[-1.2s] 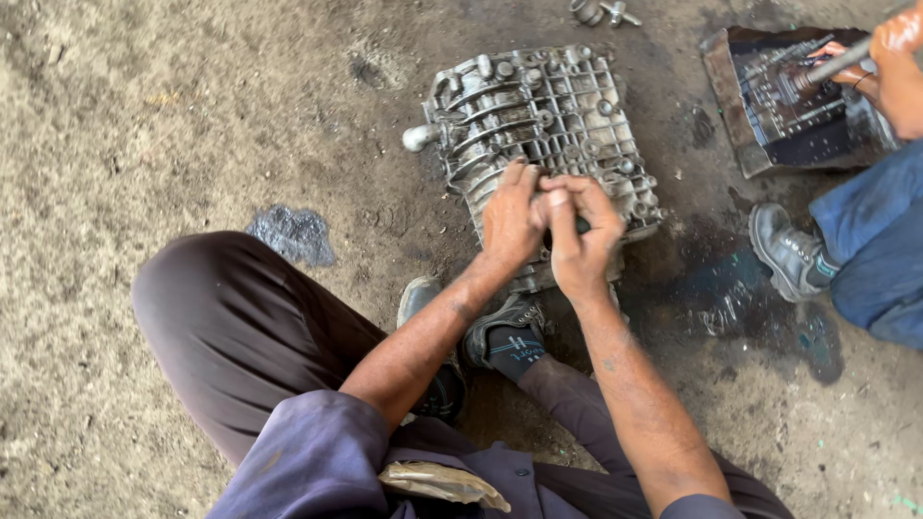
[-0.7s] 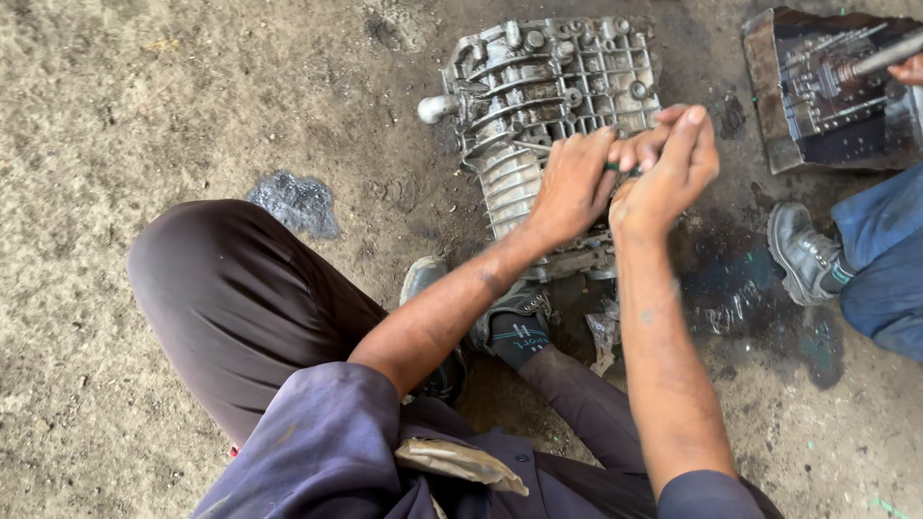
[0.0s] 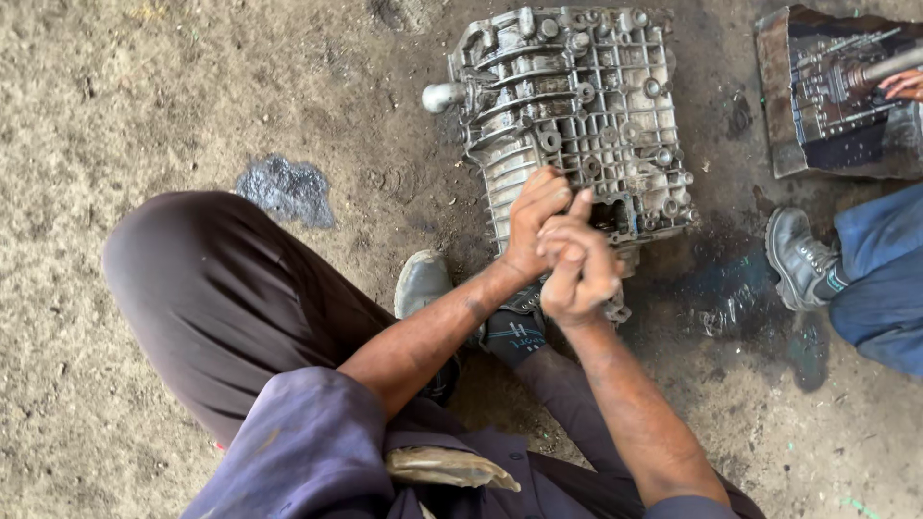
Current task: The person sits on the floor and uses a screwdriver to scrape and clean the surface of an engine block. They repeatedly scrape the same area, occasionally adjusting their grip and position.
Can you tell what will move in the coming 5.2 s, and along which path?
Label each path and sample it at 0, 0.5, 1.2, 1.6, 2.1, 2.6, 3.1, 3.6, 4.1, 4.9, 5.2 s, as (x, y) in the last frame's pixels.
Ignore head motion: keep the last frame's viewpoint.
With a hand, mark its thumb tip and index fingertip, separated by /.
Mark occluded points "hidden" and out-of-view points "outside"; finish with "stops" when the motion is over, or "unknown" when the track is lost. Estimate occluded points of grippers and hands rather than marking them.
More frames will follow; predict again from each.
green-handled screwdriver: (555, 209) (567, 209) (572, 204) (576, 197) (572, 234) (574, 231) (575, 227) (577, 224) (582, 201) (591, 215) (592, 207)
left hand: (587, 193)/(561, 217) (601, 201)/(572, 216) (607, 196)/(580, 208) (600, 198)/(583, 195) (602, 183)/(566, 204) (596, 187)/(565, 211) (598, 189)/(567, 215) (600, 187)/(576, 199) (581, 213)/(574, 209) (608, 207)/(592, 192) (612, 192)/(595, 182)
right hand: (573, 239)/(556, 230) (604, 253)/(581, 236) (631, 224)/(596, 223) (606, 194)/(586, 216) (538, 228)/(533, 221) (507, 242)/(508, 234) (542, 235)/(541, 227) (559, 200)/(549, 203) (636, 161)/(616, 164) (647, 202)/(627, 196) (653, 190)/(633, 184)

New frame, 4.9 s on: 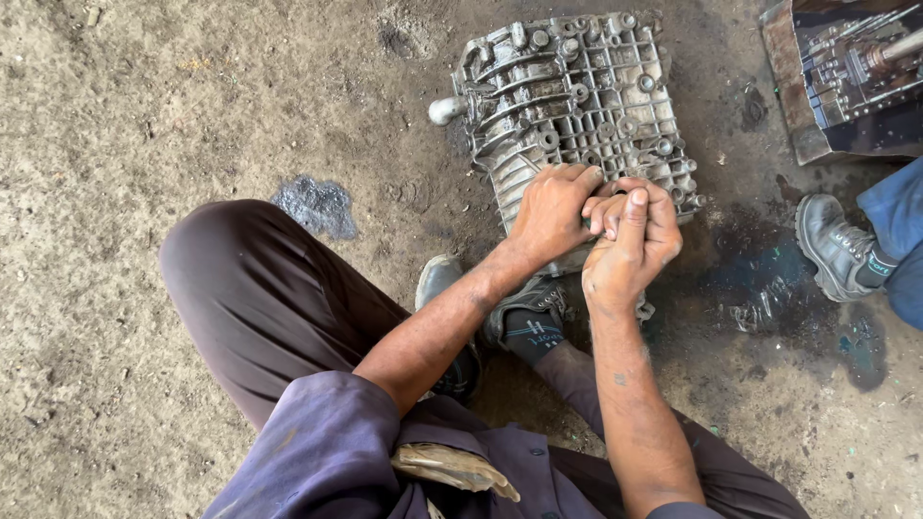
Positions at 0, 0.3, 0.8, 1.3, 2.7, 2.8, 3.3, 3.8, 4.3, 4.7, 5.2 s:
green-handled screwdriver: (588, 211) (588, 202) hidden hidden hidden hidden hidden hidden hidden hidden (572, 194)
left hand: (609, 201)/(591, 187) (611, 186)/(593, 177) (606, 196)/(597, 176) (600, 196)/(592, 180) (598, 196)/(588, 175) (597, 198)/(589, 174) (596, 196)/(590, 169) (577, 197)/(588, 166) (580, 195)/(585, 166) (577, 193)/(588, 163) (572, 192)/(586, 164)
right hand: (640, 192)/(619, 188) (643, 179)/(623, 176) (645, 174)/(623, 173) (644, 180)/(620, 178) (626, 174)/(603, 172) (624, 173)/(600, 171) (626, 175)/(604, 172) (618, 173)/(596, 170) (618, 175)/(597, 170) (616, 175)/(595, 168) (613, 184)/(599, 173)

